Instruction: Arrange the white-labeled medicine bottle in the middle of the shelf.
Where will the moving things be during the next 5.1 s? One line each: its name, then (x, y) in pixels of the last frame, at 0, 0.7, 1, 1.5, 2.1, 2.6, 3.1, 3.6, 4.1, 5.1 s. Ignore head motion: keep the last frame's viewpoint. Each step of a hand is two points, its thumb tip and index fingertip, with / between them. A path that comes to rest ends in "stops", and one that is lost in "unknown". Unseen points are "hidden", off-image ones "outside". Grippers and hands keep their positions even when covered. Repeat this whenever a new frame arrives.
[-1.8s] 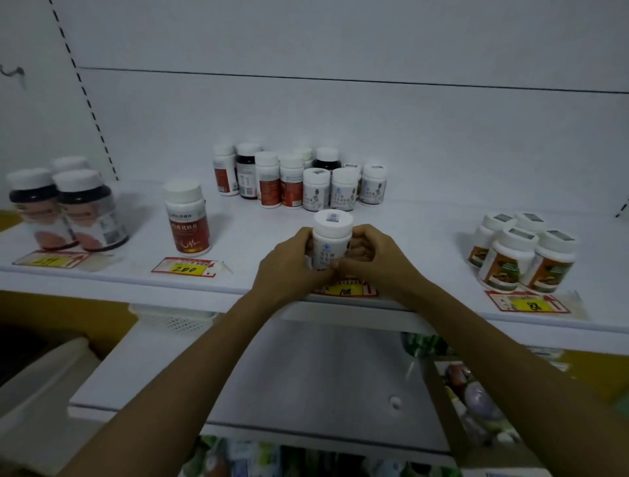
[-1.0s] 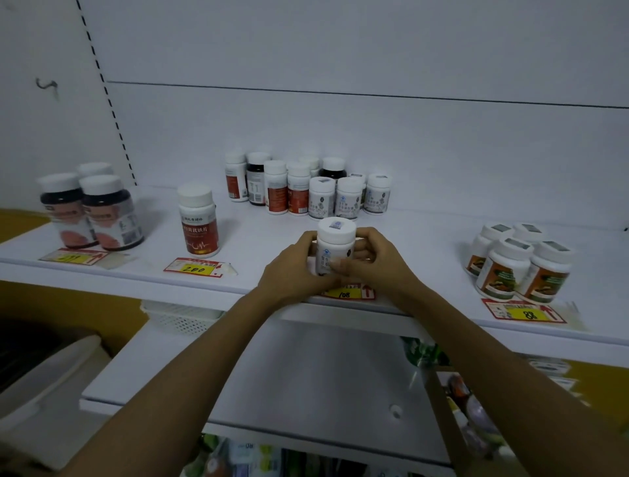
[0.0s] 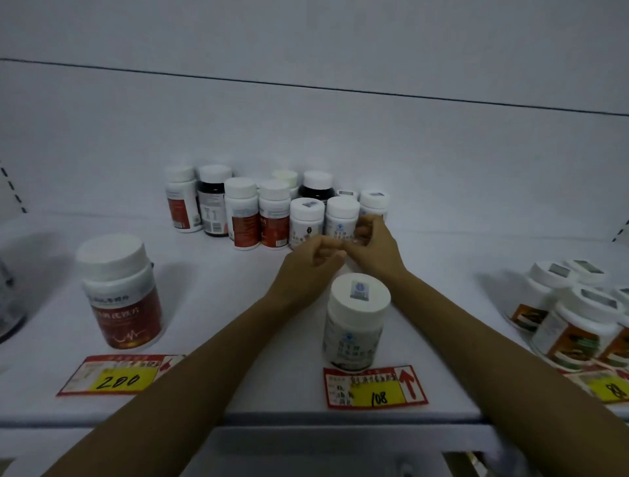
white-labeled medicine bottle: (341, 219) (353, 210) (337, 212) (377, 212) (408, 315) stops
white-labeled medicine bottle: (307, 221) (307, 221) (307, 221) (307, 221) (307, 221) (307, 221) (307, 221) (309, 226) (306, 230) (341, 277)
left hand: (342, 250)/(342, 242) (332, 236)/(326, 229) (338, 237)/(315, 198) (336, 213)/(319, 198) (380, 357)/(352, 284) (385, 357)/(356, 285) (314, 258)/(315, 251) (292, 248)/(286, 234) (306, 264)/(285, 226) (312, 239)/(323, 248)
right hand: (334, 239)/(354, 221) (345, 224)/(358, 212) (337, 223)/(333, 219) (379, 219)/(373, 213) (411, 340)/(408, 301) (406, 348)/(409, 283) (323, 200)/(331, 193) (289, 215)/(307, 205) (298, 204)/(301, 204) (352, 220)/(357, 221)

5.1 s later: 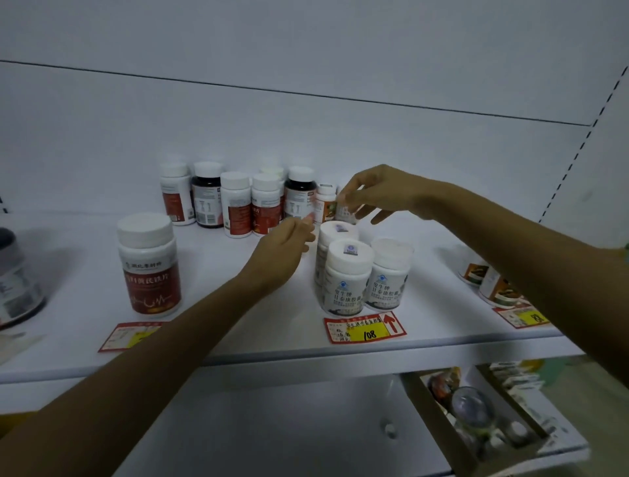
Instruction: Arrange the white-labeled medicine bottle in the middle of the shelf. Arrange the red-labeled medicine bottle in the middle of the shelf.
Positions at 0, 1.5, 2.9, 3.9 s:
red-labeled medicine bottle: (266, 204) (278, 208) (215, 259) (204, 267)
left hand: (307, 216)/(315, 226) (303, 257)/(274, 224) (161, 310)/(124, 247) (149, 304)/(132, 259)
right hand: (339, 201)/(341, 203) (299, 154)/(291, 117) (184, 289)/(221, 253) (162, 305)/(216, 261)

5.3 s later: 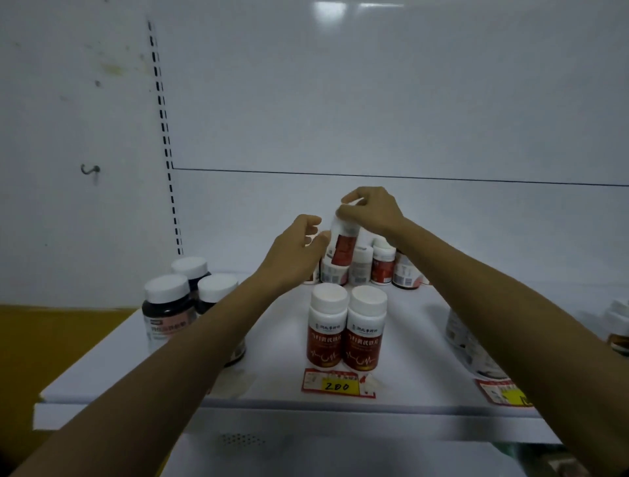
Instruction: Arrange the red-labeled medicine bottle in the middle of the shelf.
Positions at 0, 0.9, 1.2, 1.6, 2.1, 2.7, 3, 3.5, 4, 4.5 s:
red-labeled medicine bottle: (343, 237) (330, 222) (320, 215) (325, 219) (330, 273) (326, 272) (328, 278) stops
red-labeled medicine bottle: (308, 257) (308, 257) (308, 257) (308, 257) (308, 257) (308, 257) (308, 257) (308, 261) (304, 263) (332, 193)
left hand: (326, 226)/(320, 213) (312, 242)/(315, 223) (313, 238)/(297, 207) (327, 236)/(292, 205) (312, 303)/(317, 287) (313, 307)/(318, 288) (301, 274)/(303, 257) (318, 228)/(313, 223) (315, 235)/(305, 224) (344, 218)/(304, 188)
right hand: (339, 208)/(342, 202) (351, 176)/(342, 174) (324, 169)/(329, 168) (324, 177)/(332, 168) (319, 278)/(320, 263) (315, 272)/(316, 267) (322, 234)/(320, 235) (302, 233)/(301, 221) (294, 247)/(291, 234) (330, 161)/(325, 145)

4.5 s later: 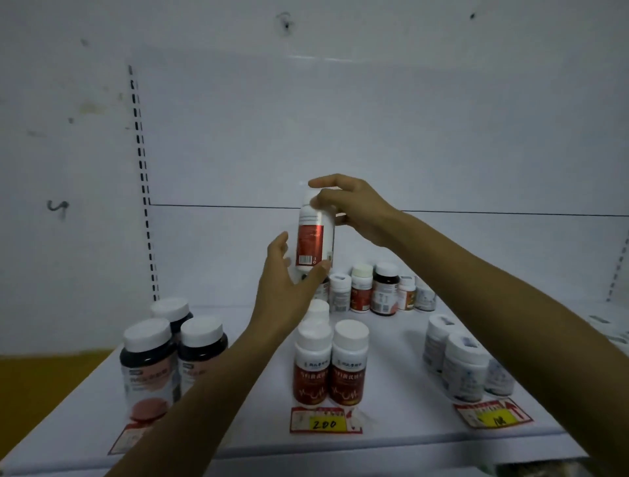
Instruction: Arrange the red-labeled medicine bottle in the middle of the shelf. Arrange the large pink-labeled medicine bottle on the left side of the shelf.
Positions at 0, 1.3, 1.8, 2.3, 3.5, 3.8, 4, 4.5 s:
red-labeled medicine bottle: (314, 231) (364, 255) (348, 308) stops
left hand: (328, 257)/(288, 228) (311, 320)/(273, 276) (316, 353)/(288, 318) (327, 375)/(316, 334) (321, 365)/(293, 327) (323, 292)/(306, 257) (318, 271)/(305, 245) (305, 266)/(296, 247)
right hand: (313, 203)/(307, 187) (361, 222)/(377, 207) (333, 304)/(347, 297) (367, 303)/(349, 313) (347, 337)/(373, 296) (332, 260)/(347, 249) (309, 256)/(322, 243) (302, 268)/(307, 255)

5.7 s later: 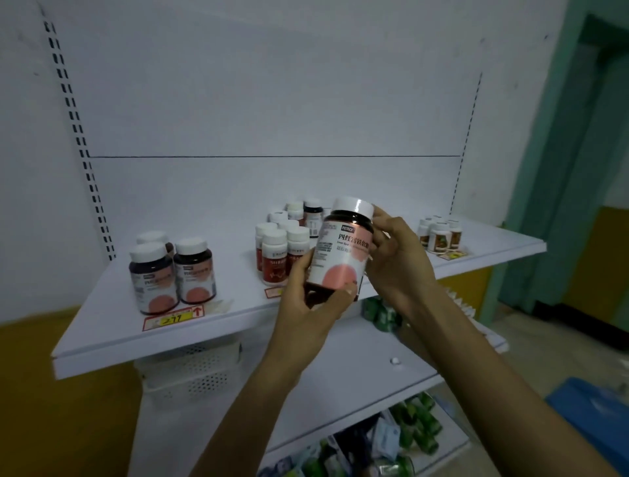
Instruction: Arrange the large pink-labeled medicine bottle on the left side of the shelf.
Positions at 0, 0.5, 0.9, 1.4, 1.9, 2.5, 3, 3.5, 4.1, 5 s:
large dark pink-labeled medicine bottle: (340, 250) (326, 291) (205, 256) (186, 193) (190, 234) (191, 238) stops
left hand: (354, 286)/(328, 245) (342, 333)/(311, 287) (217, 296)/(183, 252) (149, 235)/(141, 207) (164, 237)/(173, 214) (168, 242)/(171, 224) (191, 221)/(192, 197) (338, 252)/(329, 210) (333, 220)/(324, 186) (262, 207)/(257, 187)
right hand: (370, 219)/(355, 208) (354, 243)/(334, 237) (227, 213)/(218, 211) (183, 168)/(199, 156) (183, 223)/(186, 217) (194, 240)/(187, 231) (186, 210)/(193, 200) (339, 226)/(342, 200) (342, 214)/(341, 188) (282, 213)/(266, 204)

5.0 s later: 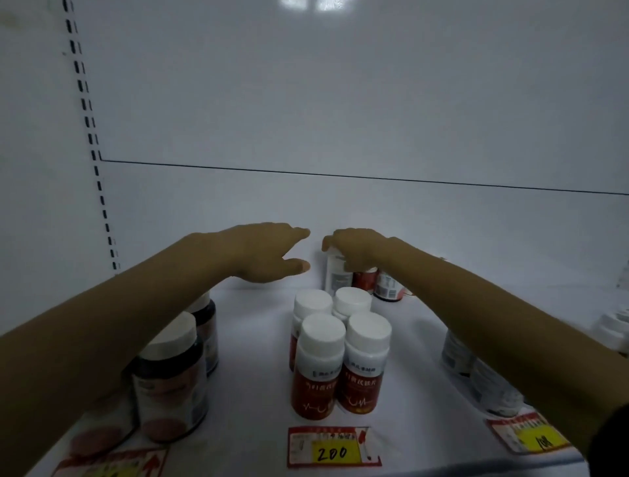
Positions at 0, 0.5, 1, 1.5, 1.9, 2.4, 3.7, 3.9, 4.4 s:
white-labeled medicine bottle: (339, 269) (330, 268) (379, 219) (388, 228) (368, 233) (362, 236) (520, 306) (522, 317) (529, 317)
left hand: (310, 262)/(310, 224) (330, 255)/(326, 218) (383, 242)/(368, 207) (401, 247)/(376, 212) (365, 237)/(358, 226) (350, 225)/(355, 235) (566, 336)/(509, 291) (570, 352)/(490, 294) (546, 308)/(482, 269)
right hand: (344, 262)/(323, 243) (329, 267)/(314, 242) (376, 211)/(374, 208) (403, 199)/(389, 216) (382, 198)/(370, 213) (374, 186)/(362, 231) (491, 300)/(472, 286) (492, 320)/(476, 305) (478, 289)/(458, 285)

